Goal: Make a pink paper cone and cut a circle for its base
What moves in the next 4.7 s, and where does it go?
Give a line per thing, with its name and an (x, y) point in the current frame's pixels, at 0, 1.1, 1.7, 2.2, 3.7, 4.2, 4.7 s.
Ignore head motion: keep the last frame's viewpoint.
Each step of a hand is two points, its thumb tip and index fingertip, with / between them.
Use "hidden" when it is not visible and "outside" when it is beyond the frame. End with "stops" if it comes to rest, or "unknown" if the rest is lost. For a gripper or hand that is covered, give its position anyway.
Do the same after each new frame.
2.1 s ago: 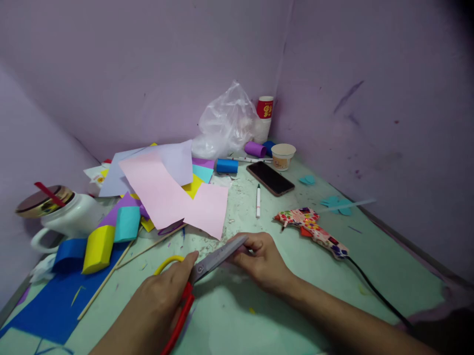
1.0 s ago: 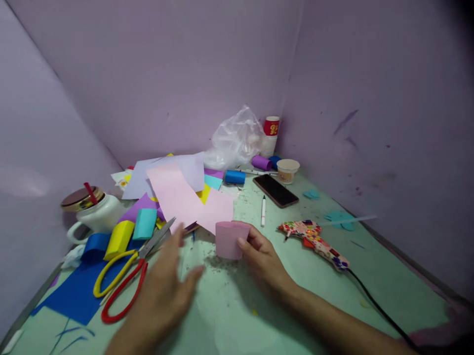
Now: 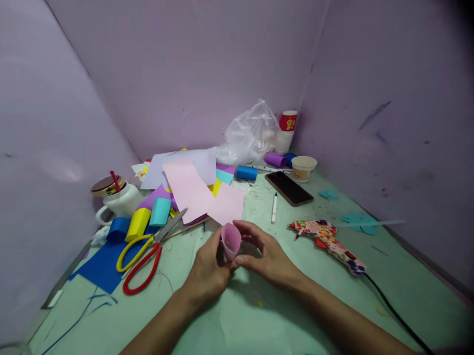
rolled pink paper cone: (230, 243) (210, 241) (223, 235) (255, 273) (270, 272) (256, 245) (244, 190)
small rectangular pink paper sheet: (227, 204) (249, 257) (251, 258) (265, 265) (271, 271) stops
left hand: (236, 255)/(231, 229) (225, 258)/(211, 231) (238, 248)/(226, 230) (266, 290)/(258, 250) unknown
right hand: (237, 252)/(234, 222) (282, 317)/(267, 296) (259, 266)/(259, 240) (281, 282)/(275, 260) (263, 293)/(252, 248) (293, 245)/(290, 202) (304, 172)/(300, 166)

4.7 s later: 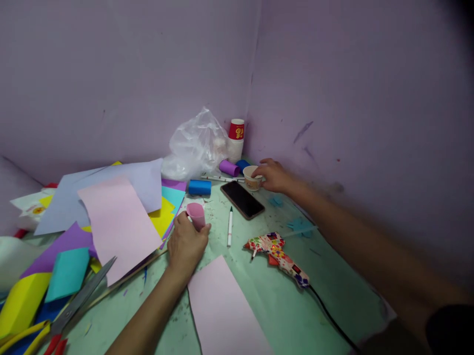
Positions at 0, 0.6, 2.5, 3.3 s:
small rectangular pink paper sheet: (226, 314) (226, 314) (208, 327) outside
patterned tan paper cup: (253, 177) (280, 290) (273, 317) outside
left hand: (206, 222)/(192, 215) (182, 324)/(188, 300) (181, 343)/(182, 345) outside
right hand: (255, 185)/(251, 179) (299, 319)/(303, 326) (294, 353)/outside outside

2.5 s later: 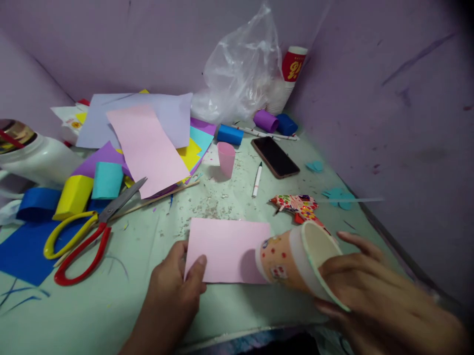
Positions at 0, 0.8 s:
small rectangular pink paper sheet: (228, 250) (220, 272)
patterned tan paper cup: (298, 259) (253, 286)
left hand: (202, 254)/(202, 257) (190, 280)/(191, 281)
right hand: (320, 290)/(316, 297) (275, 308)/(262, 319)

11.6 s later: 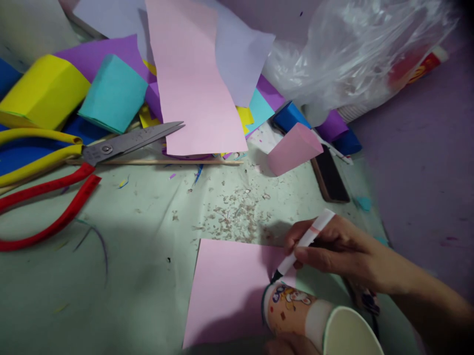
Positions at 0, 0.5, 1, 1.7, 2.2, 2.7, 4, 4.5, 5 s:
patterned tan paper cup: hidden hidden (329, 330) (296, 297) (297, 296) (295, 297) (312, 309) hidden hidden
white marker pen: (302, 246) (349, 263) hidden outside outside outside outside (413, 228) hidden
right hand: (293, 251)/(289, 261) (340, 267)/(330, 270) unknown

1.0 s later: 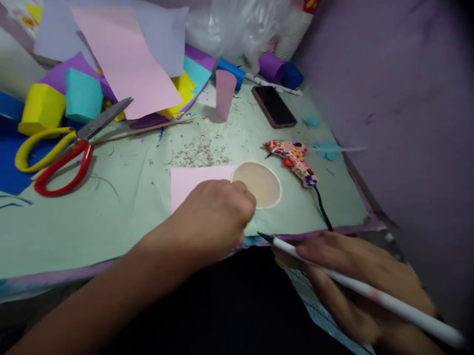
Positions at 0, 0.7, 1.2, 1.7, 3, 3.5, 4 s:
patterned tan paper cup: (256, 187) (239, 182) (239, 182) (238, 183) (241, 178) hidden hidden
white marker pen: (359, 288) (249, 248) (245, 244) (256, 244) (313, 216) (335, 120) hidden
left hand: (225, 214)/(235, 220) (237, 205)/(240, 211) (236, 204)/(238, 212) (239, 204)/(244, 205) (243, 198)/(246, 205) unknown
right hand: (311, 273)/(297, 268) (257, 247)/(244, 232) (253, 241)/(242, 228) (258, 243)/(250, 230) (313, 215)/(303, 209) (342, 138)/(326, 112) unknown

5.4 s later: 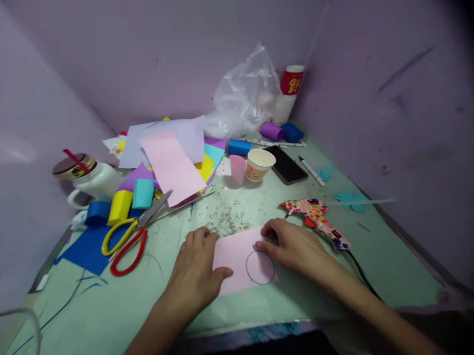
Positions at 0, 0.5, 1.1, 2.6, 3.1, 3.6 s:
scissors with red and yellow handles: (142, 222) (142, 222) (140, 223) (200, 228) stops
small rectangular pink paper sheet: (241, 260) (237, 254) (223, 215) hidden hidden (239, 188)
left hand: (225, 264)/(219, 241) (208, 246)/(214, 242) (138, 229)/(134, 220) (197, 237)/(204, 212) (195, 238)/(202, 215) (195, 245)/(202, 215)
right hand: (259, 242)/(264, 237) (251, 235)/(246, 233) (244, 216)/(242, 209) unknown

